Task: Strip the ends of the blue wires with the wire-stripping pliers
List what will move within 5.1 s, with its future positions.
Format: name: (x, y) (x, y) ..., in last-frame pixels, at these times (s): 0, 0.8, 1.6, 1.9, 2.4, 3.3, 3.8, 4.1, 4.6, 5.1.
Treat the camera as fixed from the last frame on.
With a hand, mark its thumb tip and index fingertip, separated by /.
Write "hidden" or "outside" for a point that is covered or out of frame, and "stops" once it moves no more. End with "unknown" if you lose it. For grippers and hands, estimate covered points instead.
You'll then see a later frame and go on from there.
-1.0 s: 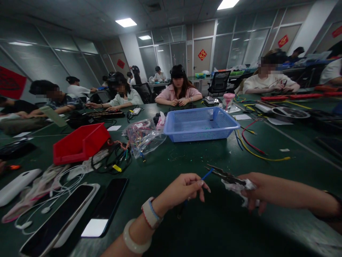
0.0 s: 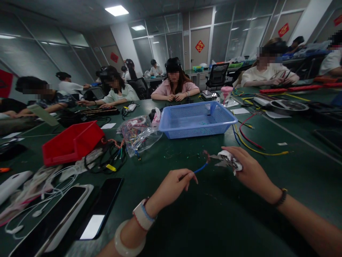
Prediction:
blue wire with ring terminal: (192, 174) (198, 178) (197, 176) (197, 176) (198, 177) (197, 178) (197, 178) (197, 176) (198, 177) (199, 183)
wire-stripping pliers wrapped in white tissue: (228, 161) (220, 165) (221, 166) (221, 166) (222, 166) (223, 168) (223, 169) (223, 171) (224, 173) (224, 166)
left hand: (194, 173)/(197, 182) (199, 178)/(203, 184) (197, 177)/(201, 185) (197, 176)/(201, 186) (197, 177)/(200, 186) (197, 176)/(201, 188) (197, 177)/(201, 185) (197, 177)/(201, 183) (198, 178)/(202, 186) (200, 180)/(209, 188)
right hand: (233, 165)/(222, 150) (235, 168)/(218, 150) (235, 169)/(218, 149) (236, 170)/(218, 150) (235, 169)/(219, 150) (232, 168)/(221, 154) (229, 167)/(220, 158) (226, 172)/(221, 161) (227, 172)/(225, 166) (234, 163)/(224, 154)

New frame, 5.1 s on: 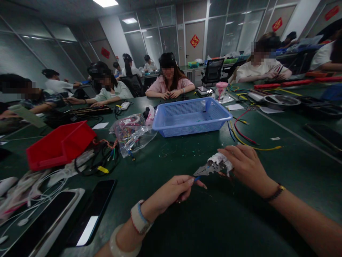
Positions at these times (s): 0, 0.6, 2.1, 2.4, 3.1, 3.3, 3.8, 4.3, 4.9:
blue wire with ring terminal: (193, 181) (196, 197) (201, 195) (201, 194) (200, 194) (200, 194) (200, 195) (200, 197) (202, 199)
wire-stripping pliers wrapped in white tissue: (219, 163) (218, 170) (211, 168) (212, 168) (214, 165) (215, 164) (216, 167) stops
left hand: (195, 178)/(204, 187) (201, 194)/(208, 201) (206, 198)/(210, 199) (206, 198)/(210, 200) (206, 196)/(210, 199) (206, 195)/(210, 198) (206, 196)/(211, 200) (206, 198)/(212, 202) (206, 200)/(212, 205)
right hand: (228, 160)/(219, 151) (228, 163)/(216, 157) (218, 162)/(212, 157) (217, 162)/(214, 160) (223, 162)/(210, 152) (223, 162)/(209, 153) (221, 160)/(214, 157) (222, 162)/(211, 155) (221, 159)/(216, 158)

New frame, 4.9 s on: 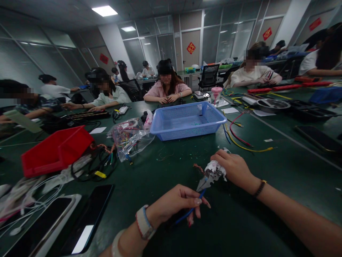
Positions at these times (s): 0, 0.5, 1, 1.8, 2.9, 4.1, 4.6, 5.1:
blue wire with ring terminal: (198, 201) (197, 199) (195, 193) (194, 193) (199, 197) (193, 186) (189, 186) (190, 189)
wire-stripping pliers wrapped in white tissue: (214, 171) (213, 170) (215, 168) (212, 164) (206, 170) (227, 102) (217, 120) (216, 160)
left hand: (202, 202)/(208, 206) (202, 201)/(206, 207) (198, 192)/(205, 198) (198, 189)/(205, 196) (204, 195)/(206, 197) (197, 188)/(197, 193) (194, 183)/(194, 187) (195, 185)/(193, 188)
right hand: (217, 161)/(212, 160) (217, 164)/(210, 159) (219, 160)/(216, 157) (220, 161)/(211, 153) (217, 167)/(210, 164) (232, 101)/(230, 101) (226, 123)/(219, 114) (227, 165)/(215, 154)

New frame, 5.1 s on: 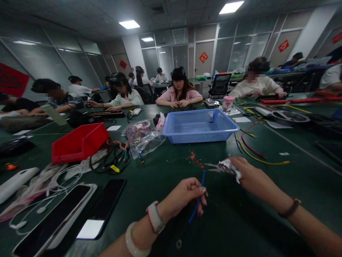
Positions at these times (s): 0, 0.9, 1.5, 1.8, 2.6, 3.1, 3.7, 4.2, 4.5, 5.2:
blue wire with ring terminal: (201, 193) (202, 194) (202, 190) (201, 186) (200, 180) (200, 179) (192, 169) (200, 178) stops
wire-stripping pliers wrapped in white tissue: (227, 168) (224, 174) (223, 175) (228, 183) (229, 175) (226, 169) (232, 163) (228, 166) (224, 168) (223, 169)
left hand: (207, 189)/(203, 192) (208, 194)/(211, 203) (205, 193)/(207, 203) (201, 188)/(206, 194) (199, 183)/(205, 185) (197, 183)/(201, 183) (190, 173)/(195, 173) (198, 181)/(203, 183) (199, 184)/(204, 185) (199, 184)/(203, 185)
right hand: (239, 174)/(227, 162) (238, 175)/(226, 168) (237, 178)/(227, 174) (230, 189)/(232, 194) (234, 179)/(230, 178) (237, 175)/(224, 163) (247, 171)/(233, 158) (240, 169)/(227, 155) (239, 172)/(223, 157) (236, 174)/(218, 158)

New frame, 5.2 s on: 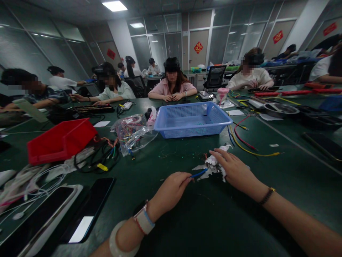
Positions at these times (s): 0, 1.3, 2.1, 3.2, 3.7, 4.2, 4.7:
blue wire with ring terminal: (192, 176) (191, 175) (195, 186) (199, 199) (197, 194) (198, 196) (199, 197)
left hand: (190, 179)/(194, 180) (189, 178)/(194, 180) (195, 186)/(200, 194) (206, 200)/(209, 207) (202, 194)/(205, 201) (204, 200)/(206, 203) (204, 201)/(207, 205)
right hand: (227, 167)/(210, 153) (222, 163)/(215, 159) (230, 161)/(218, 155) (225, 163)/(212, 153) (232, 163)/(217, 156) (225, 166)/(212, 154) (223, 163)/(213, 155)

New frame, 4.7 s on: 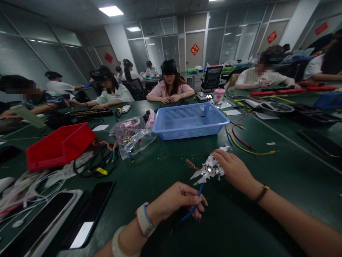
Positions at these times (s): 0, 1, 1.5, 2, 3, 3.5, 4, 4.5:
left hand: (203, 201)/(206, 205) (203, 206)/(206, 212) (202, 205)/(210, 211) (204, 199)/(208, 204) (204, 195)/(208, 198) (205, 199)/(208, 202) (205, 202)/(210, 206) (204, 202)/(209, 207)

